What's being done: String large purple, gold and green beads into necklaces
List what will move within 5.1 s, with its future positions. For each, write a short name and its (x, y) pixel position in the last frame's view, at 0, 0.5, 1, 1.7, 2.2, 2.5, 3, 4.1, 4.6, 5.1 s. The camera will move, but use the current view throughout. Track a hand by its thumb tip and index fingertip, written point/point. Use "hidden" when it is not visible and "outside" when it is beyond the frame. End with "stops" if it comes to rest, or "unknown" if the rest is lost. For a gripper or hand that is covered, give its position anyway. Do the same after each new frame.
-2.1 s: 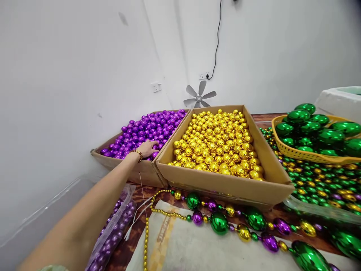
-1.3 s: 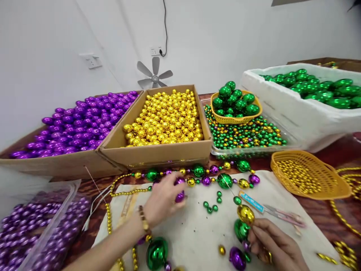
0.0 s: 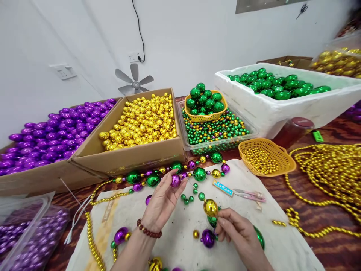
partly strung bead necklace: (212, 223) (212, 223) (211, 225) (210, 225) (211, 226) (210, 226) (209, 223) (214, 218) stops
long beading needle: (197, 191) (194, 190) (192, 192) (190, 193) (192, 194) (191, 193) (192, 189) (215, 190) (211, 185) (207, 180)
large purple bead: (175, 181) (176, 175) (177, 173) (175, 174) (177, 174) (178, 175) (184, 179) (213, 186) (209, 182) (205, 178)
left hand: (172, 176)/(175, 170) (171, 169)/(177, 167) (171, 169)/(177, 170) (169, 170)/(176, 168) (170, 170)/(177, 171) (172, 171)/(180, 169) (179, 177)/(182, 168) (204, 154)/(212, 153) (220, 120)/(221, 121) (195, 150)/(200, 149)
right hand: (221, 217)/(217, 224) (218, 219)/(215, 226) (216, 222)/(213, 228) (213, 221)/(210, 228) (214, 222)/(212, 228) (213, 221)/(210, 227) (214, 215)/(211, 224) (223, 209)/(219, 215) unknown

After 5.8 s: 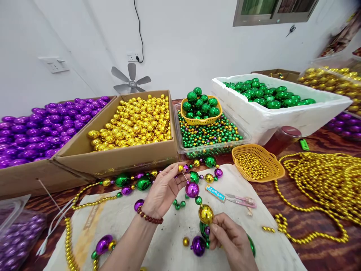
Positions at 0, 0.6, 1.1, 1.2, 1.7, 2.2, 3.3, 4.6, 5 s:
partly strung bead necklace: (204, 232) (204, 229) (210, 248) (211, 248) (201, 255) (195, 255) outside outside outside
long beading needle: (194, 193) (196, 192) (202, 183) (206, 177) (206, 178) (214, 172) (247, 149) (268, 70) outside
large purple bead: (192, 190) (192, 187) (200, 183) (202, 187) (199, 199) (187, 202) (199, 202) (158, 231) (197, 222)
small gold bead: (180, 169) (187, 178) hidden hidden hidden hidden hidden hidden hidden
left hand: (179, 167)/(184, 163) (185, 176)/(189, 171) (202, 169)/(207, 167) (207, 173)/(210, 169) (208, 186)/(209, 183) (199, 188)/(202, 193) (218, 191)/(221, 199) (162, 220)/(166, 217) (195, 211)/(198, 210)
right hand: (213, 222)/(213, 235) (211, 218)/(209, 227) (214, 207)/(212, 211) (219, 195)/(215, 197) (210, 176)/(210, 180) (234, 170)/(217, 172) (240, 161)/(236, 164) (265, 106)/(259, 115) (331, 112)/(328, 119)

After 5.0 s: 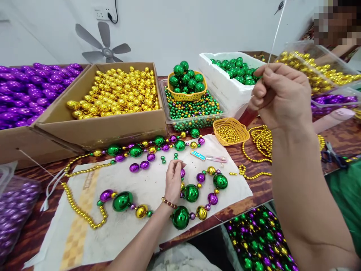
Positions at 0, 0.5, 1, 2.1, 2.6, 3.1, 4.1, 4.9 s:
partly strung bead necklace: (182, 200) (172, 200) (165, 201) hidden hidden (176, 182) (169, 192) (171, 194)
long beading needle: (276, 36) (198, 128) (156, 141) hidden hidden (179, 155) (167, 168) (169, 143)
large purple bead: (182, 173) (165, 181) stops
large green bead: hidden hidden hidden hidden (182, 75) (153, 129) (148, 143) (169, 146)
left hand: (179, 163)/(182, 164) (162, 179)/(166, 174) (149, 177)/(154, 179) (179, 66)/(172, 62) (188, 79)/(184, 66) (143, 122)/(150, 117) (143, 142)/(145, 131) (166, 144)/(168, 133)
right hand: (261, 72)/(258, 76) (205, 100)/(200, 106) (172, 135)/(164, 136) unknown

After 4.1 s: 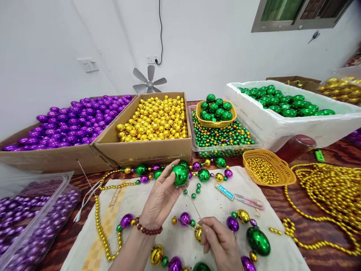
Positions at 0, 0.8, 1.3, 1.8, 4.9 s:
partly strung bead necklace: (195, 239) (200, 249) (198, 246) (200, 244) (204, 237)
long beading needle: (194, 204) (199, 177) (211, 192) (213, 193) (228, 186)
large green bead: (180, 175) (201, 181) (212, 198) (215, 201) (229, 195)
left hand: (176, 173)/(177, 161) (199, 182)/(201, 167) (190, 197)/(190, 184) (187, 194)/(190, 193) unknown
right hand: (205, 225)/(198, 230) (209, 205)/(201, 199) (216, 212)/(214, 217) (221, 214)/(219, 220) (232, 208)/(230, 214)

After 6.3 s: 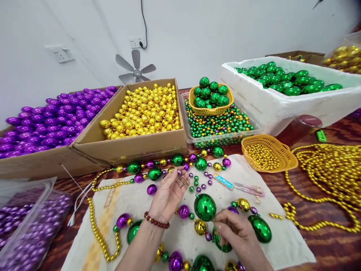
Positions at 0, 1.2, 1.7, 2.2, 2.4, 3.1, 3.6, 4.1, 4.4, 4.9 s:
partly strung bead necklace: (197, 235) (198, 238) (195, 233) (193, 228) (197, 232) (199, 249) (196, 248) (194, 248) (193, 252) (199, 250)
long beading needle: (201, 199) (203, 193) (203, 189) (202, 185) (193, 180) (220, 171) (230, 152) (212, 148) (247, 138) (222, 134)
large green bead: (205, 207) (204, 198) (207, 199) (210, 199) (200, 193) (209, 196) (184, 200) (174, 202) (179, 204) (174, 216)
small lilac bead: (180, 173) (199, 183) (201, 185) (203, 186) (194, 180) hidden hidden hidden hidden hidden
left hand: (178, 170)/(181, 168) (195, 179)/(200, 174) (146, 134)/(149, 130) (153, 124)/(153, 123) (172, 163)/(177, 155) (220, 180)/(224, 188) (196, 185)/(201, 192) (187, 186)/(190, 188) (183, 187)/(186, 185) (175, 199)/(177, 195)
right hand: (216, 221)/(215, 229) (211, 208)/(210, 215) unknown

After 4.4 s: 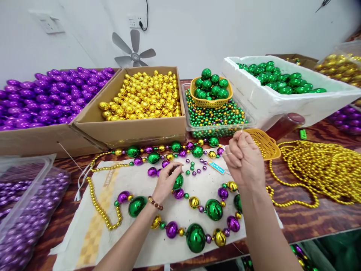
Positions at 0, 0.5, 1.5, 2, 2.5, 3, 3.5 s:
partly strung bead necklace: (191, 214) (194, 214) (173, 202) (174, 205) (174, 208) (175, 211) (175, 211)
long beading needle: (244, 122) (222, 119) (179, 155) (177, 158) (176, 161) (175, 164) (167, 173)
large green bead: (177, 181) (172, 192) (169, 192) stops
large gold bead: hidden hidden hidden hidden (133, 120) (142, 152) (151, 153)
left hand: (181, 168)/(183, 167) (173, 179)/(174, 176) (159, 168)/(161, 169) (135, 103)/(127, 107) (128, 113)/(135, 108) (138, 150)/(144, 144) (145, 149)/(150, 150)
right hand: (240, 134)/(238, 138) (220, 140)/(218, 143) (176, 174)/(174, 177) unknown

